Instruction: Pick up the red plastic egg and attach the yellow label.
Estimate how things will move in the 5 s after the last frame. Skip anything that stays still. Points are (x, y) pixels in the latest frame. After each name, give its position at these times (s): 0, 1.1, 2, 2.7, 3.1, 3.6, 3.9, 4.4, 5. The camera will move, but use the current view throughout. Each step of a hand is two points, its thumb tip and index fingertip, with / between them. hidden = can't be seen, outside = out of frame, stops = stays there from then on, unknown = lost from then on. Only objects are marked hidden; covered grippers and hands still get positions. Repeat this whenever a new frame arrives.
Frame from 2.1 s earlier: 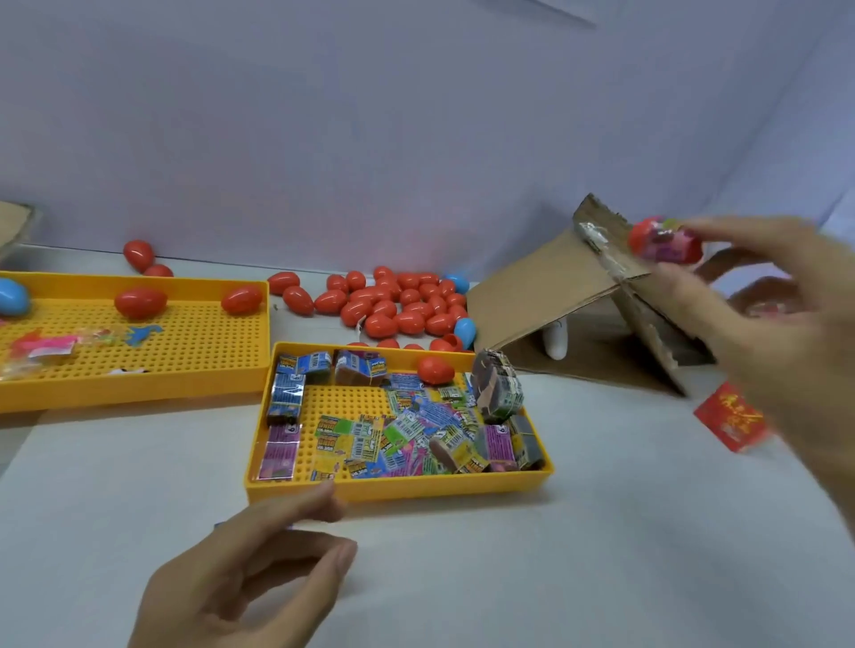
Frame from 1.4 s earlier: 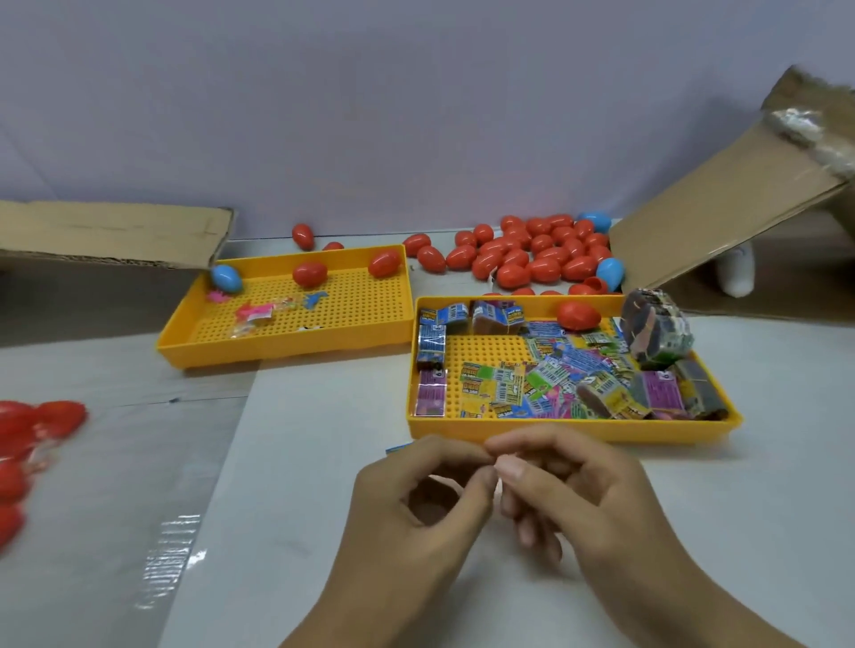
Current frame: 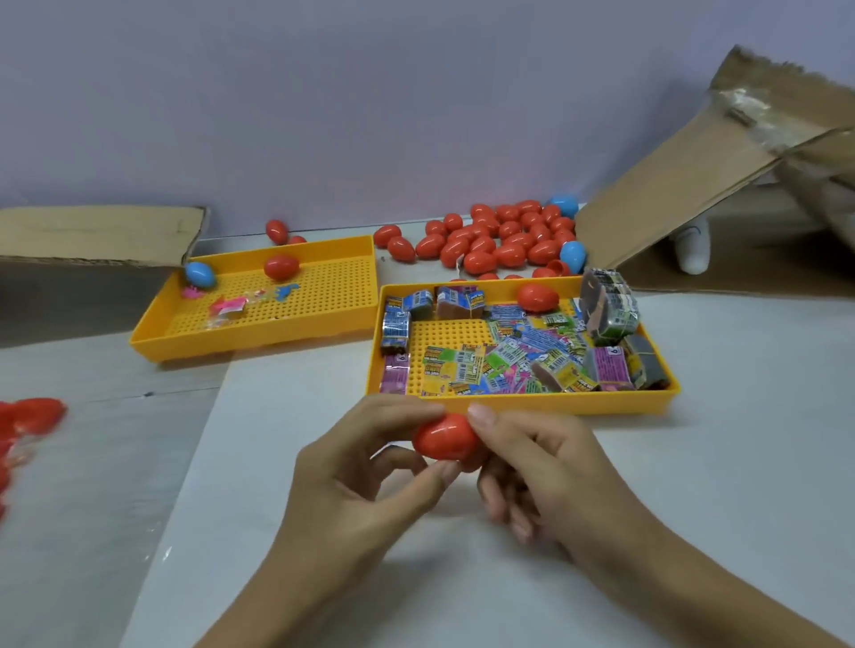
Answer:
red plastic egg: (446, 437) (433, 438) (402, 428) (401, 415) (419, 438) (392, 450) (401, 441) (408, 440) (388, 430)
yellow label sleeve: hidden hidden hidden (464, 379) (448, 428) (449, 442) (467, 441) (468, 451) (470, 471)
left hand: (457, 469)/(451, 406) (402, 417)/(454, 399) (358, 391)/(429, 413) (392, 395)/(419, 403) (421, 439)/(452, 432) (446, 447)/(450, 457) (444, 454)/(452, 469) (446, 460)/(460, 461) (441, 453)/(458, 431)
right hand: (472, 400)/(470, 477) (477, 424)/(465, 493) (452, 424)/(461, 347) (478, 389)/(464, 357) (478, 442)/(458, 395) (466, 454)/(450, 421) (481, 444)/(473, 441) (484, 456)/(480, 464) (466, 454)/(464, 485)

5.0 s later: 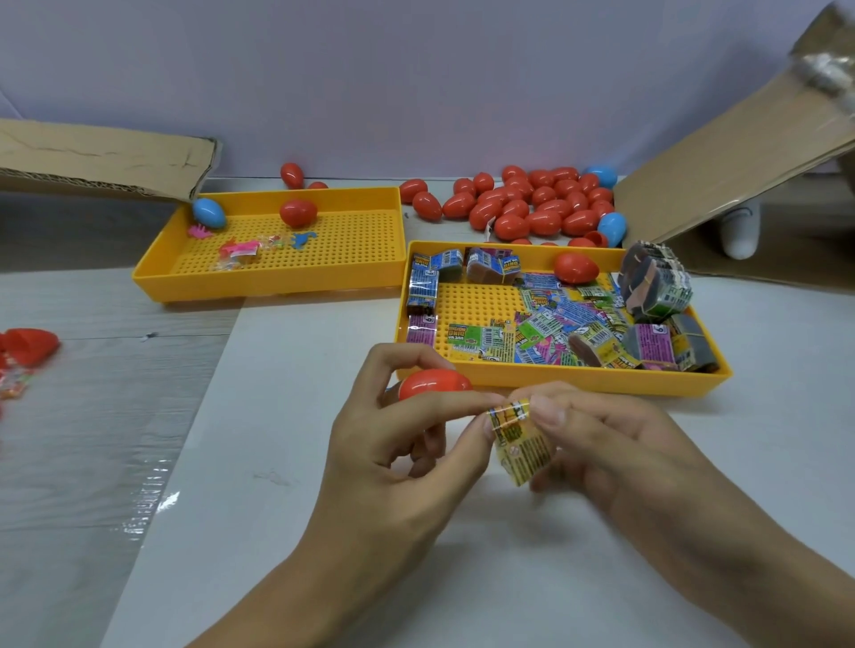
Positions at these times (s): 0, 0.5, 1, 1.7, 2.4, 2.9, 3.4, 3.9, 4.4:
red plastic egg: (434, 389) (439, 388) (451, 394) (474, 407) (477, 400) (447, 431) (437, 435) (432, 433) (459, 414)
yellow label sleeve: (522, 441) (512, 432) (522, 418) (532, 392) (534, 403) (522, 418) (510, 438) (506, 428) (527, 413)
left hand: (491, 419)/(509, 397) (487, 414)/(512, 402) (504, 425)/(526, 405) (512, 432)/(496, 371) (507, 430)/(505, 359) (500, 445)/(521, 419) (494, 422)/(508, 420) (492, 415)/(504, 416) (505, 433)/(487, 388)
right hand: (532, 421)/(505, 455) (538, 454)/(524, 462) (540, 450)/(521, 450) (547, 443)/(532, 410) (567, 435)/(546, 408) (541, 460)/(510, 447) (511, 447)/(519, 478) (520, 463)/(505, 452) (550, 409)/(538, 434)

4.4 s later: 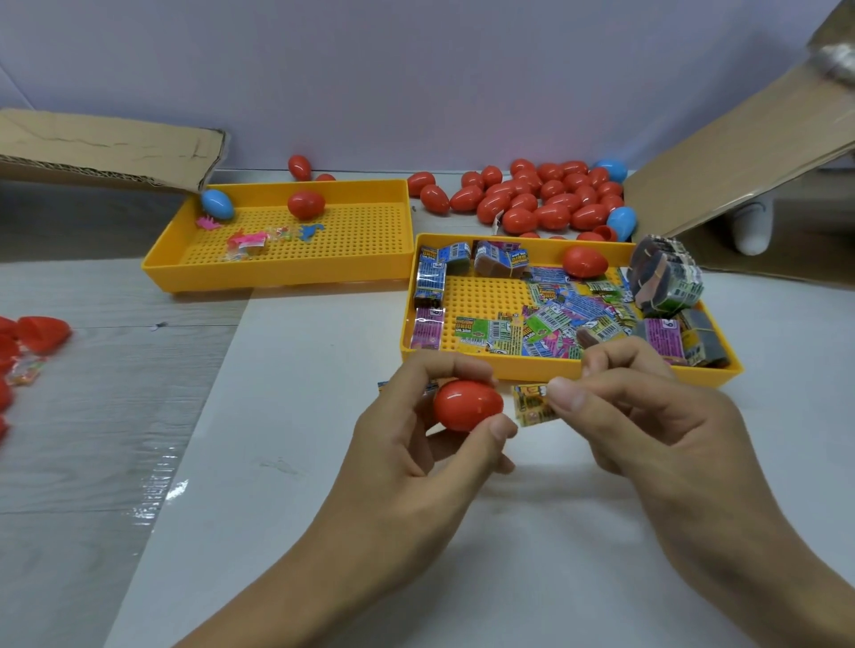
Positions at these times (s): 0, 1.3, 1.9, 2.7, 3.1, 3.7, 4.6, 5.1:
red plastic egg: (468, 405) (496, 406) (491, 404) (511, 417) (521, 422) (537, 423) (518, 403) (515, 406)
yellow label sleeve: (536, 404) (533, 407) (531, 406) (547, 431) (553, 435) (558, 432) (522, 403) (532, 405)
left hand: (513, 424)/(495, 379) (517, 431)/(514, 342) (504, 424)/(500, 362) (519, 437)/(505, 366) (530, 444)/(522, 363) (532, 451)/(524, 366) (512, 435)/(511, 358) (520, 430)/(510, 364)
right hand: (559, 400)/(547, 425) (549, 410)/(536, 424) (571, 379)/(526, 421) (542, 410)/(511, 407) (548, 407)/(498, 411) (550, 399)/(510, 399) (541, 430)/(540, 380) (533, 440)/(525, 371)

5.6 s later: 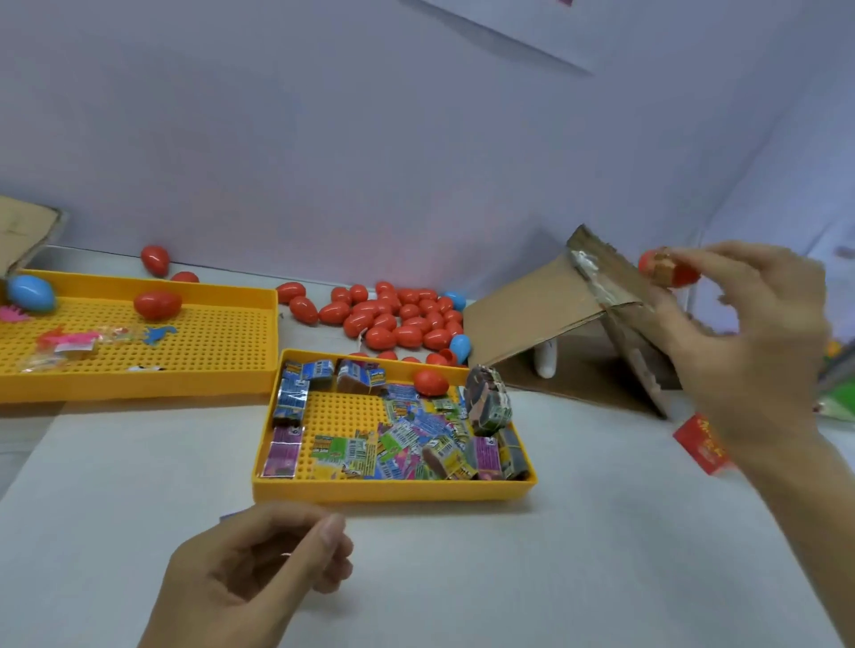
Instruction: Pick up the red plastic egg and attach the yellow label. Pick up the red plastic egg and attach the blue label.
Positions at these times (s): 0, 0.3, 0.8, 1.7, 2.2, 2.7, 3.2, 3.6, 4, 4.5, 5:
red plastic egg: (303, 310) (303, 310) (316, 316) (382, 297) (374, 501) (359, 503) (331, 512) (326, 546) (340, 509) (349, 502) (294, 477)
left hand: (339, 550)/(346, 540) (358, 527)/(359, 501) (306, 319)/(320, 300) (389, 299)/(384, 276) (376, 529)/(375, 477) (350, 489)/(353, 466) (318, 453)/(332, 493) (300, 457)/(339, 546) (309, 451)/(342, 532) (338, 480)/(364, 487) (275, 476)/(318, 444)
right hand: (660, 283)/(677, 254) (449, 442)/(442, 427) (356, 515)/(342, 506) (363, 492)/(350, 492) (399, 482)/(370, 509) (381, 482)/(358, 547) (364, 484)/(356, 563) (340, 531)/(345, 577) (327, 546)/(353, 497) (382, 490)/(374, 531) (365, 508)/(370, 489)

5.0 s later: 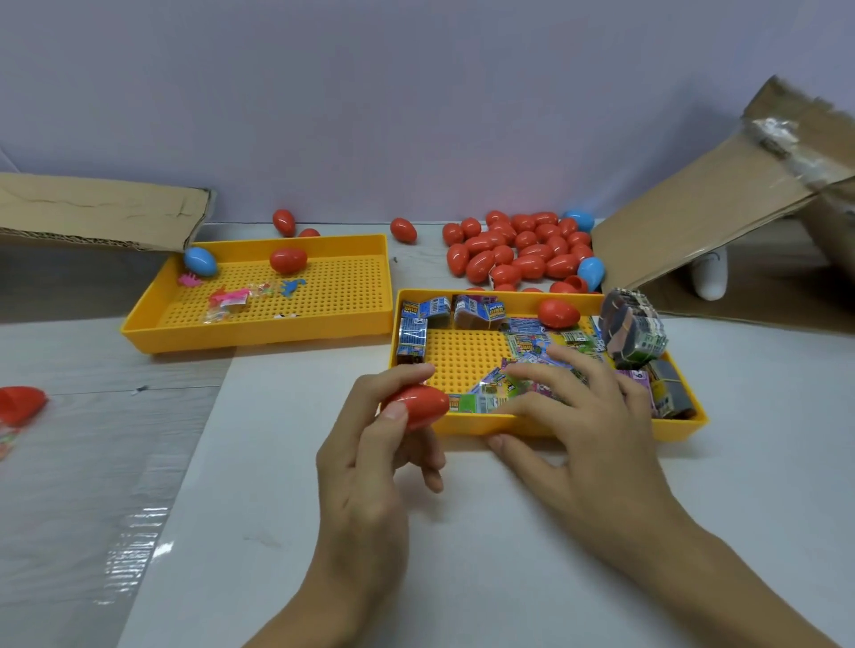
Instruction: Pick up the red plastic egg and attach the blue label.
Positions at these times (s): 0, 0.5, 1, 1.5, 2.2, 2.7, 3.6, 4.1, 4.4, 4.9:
red plastic egg: (418, 406) (423, 426) (424, 424) (431, 439) (409, 432) (410, 435) (416, 438) (415, 435) (425, 446) (416, 441)
blue label sleeve: hidden hidden (502, 405) (478, 440) (488, 431) (481, 445) (491, 413) (516, 461) (531, 445) (500, 431)
left hand: (400, 406)/(439, 375) (400, 416)/(448, 410) (404, 412)/(451, 409) (528, 452)/(469, 421) (493, 423)/(439, 417) (491, 429)/(441, 421) (492, 437)/(449, 425) (480, 436)/(445, 425) (501, 446)/(451, 429) (488, 445)/(448, 427)
right hand: (493, 442)/(498, 424) (493, 435)/(497, 429) (506, 430)/(525, 396) (505, 430)/(506, 398) (488, 453)/(479, 423) (492, 456)/(483, 418) (511, 433)/(506, 422) (508, 454)/(514, 469) (528, 451)/(488, 456) (498, 469)/(505, 444)

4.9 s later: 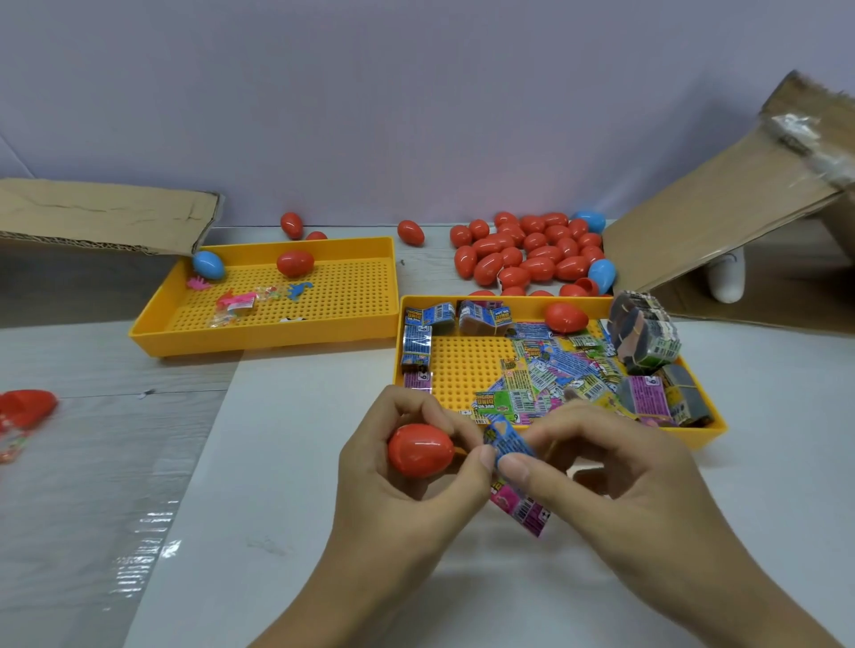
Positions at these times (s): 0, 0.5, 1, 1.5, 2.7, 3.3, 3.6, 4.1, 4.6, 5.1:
red plastic egg: (421, 450) (419, 452) (435, 474) (453, 465) (475, 441) (477, 441) (476, 438) (489, 453) (462, 442) (490, 455)
blue label sleeve: (508, 441) (509, 438) (514, 469) (525, 440) (532, 420) (522, 427) (516, 428) (529, 448) (506, 435) (531, 454)
left hand: (494, 455)/(454, 435) (495, 443)/(456, 437) (499, 454)/(461, 442) (490, 485)/(478, 443) (502, 460)/(515, 397) (509, 465)/(520, 393) (513, 460)/(517, 383) (527, 469)/(515, 399) (495, 454)/(474, 405) (528, 472)/(503, 408)
right hand: (505, 481)/(512, 454) (511, 447)/(518, 425) (527, 462)/(539, 507) (525, 466)/(520, 462) (516, 462)/(524, 441) (542, 461)/(515, 475) (526, 472)/(505, 460) (551, 421)/(527, 452) (543, 429)/(555, 414) (542, 455)/(515, 437)

